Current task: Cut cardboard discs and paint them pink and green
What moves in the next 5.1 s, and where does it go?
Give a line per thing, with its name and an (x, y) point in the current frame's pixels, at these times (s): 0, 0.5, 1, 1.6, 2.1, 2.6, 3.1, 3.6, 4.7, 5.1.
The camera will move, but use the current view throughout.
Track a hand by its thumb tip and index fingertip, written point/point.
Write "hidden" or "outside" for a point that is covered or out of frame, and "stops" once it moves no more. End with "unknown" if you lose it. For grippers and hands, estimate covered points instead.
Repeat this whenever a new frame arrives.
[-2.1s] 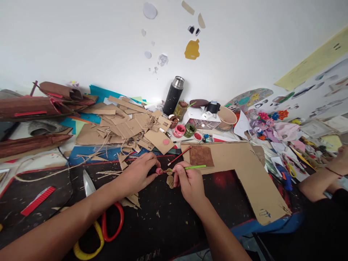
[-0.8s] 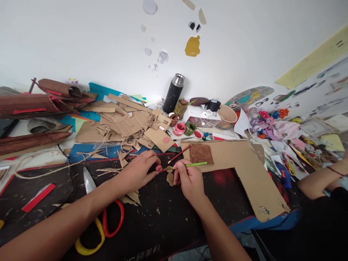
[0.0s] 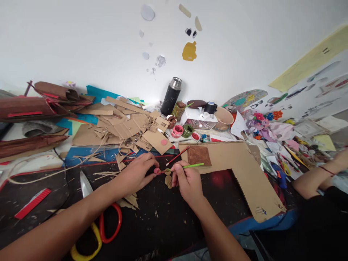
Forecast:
green-handled paintbrush: (183, 167) (181, 167) (181, 168) (186, 166) (194, 174) stops
small cardboard disc: (157, 171) (157, 171) (157, 171) (157, 172) (156, 169) (158, 137) stops
small cardboard disc: (167, 172) (167, 172) (167, 172) (167, 172) (167, 172) (167, 172) (167, 172) (167, 172) (161, 173) (155, 172)
left hand: (156, 171)/(157, 170) (155, 172)/(157, 171) (156, 172)/(158, 170) (156, 172)/(157, 171) (158, 169)/(154, 167) (160, 138)/(157, 137) (161, 137)/(157, 135) (158, 135)/(156, 138) (161, 174)/(164, 172) (150, 173)/(161, 168)
right hand: (177, 162)/(171, 173) (176, 162)/(170, 172) (176, 163)/(170, 174) (182, 161)/(175, 171) (204, 164)/(196, 171) (203, 165)/(193, 173) (202, 166)/(191, 173) stops

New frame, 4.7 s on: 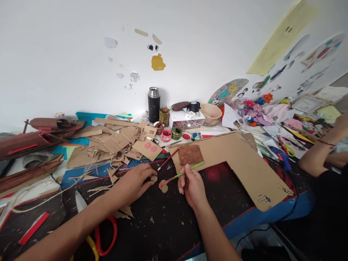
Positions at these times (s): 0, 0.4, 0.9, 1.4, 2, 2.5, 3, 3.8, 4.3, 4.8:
green-handled paintbrush: (183, 173) (182, 172) (178, 173) (169, 169) stops
small cardboard disc: (154, 178) (148, 178) stops
left hand: (153, 179)/(156, 177) (143, 180)/(153, 173) (148, 180)/(148, 177) (146, 181)/(148, 176) stops
right hand: (188, 163)/(182, 172) (186, 163)/(182, 173) (182, 162)/(179, 171) (164, 165)/(160, 175) (161, 169)/(158, 179) stops

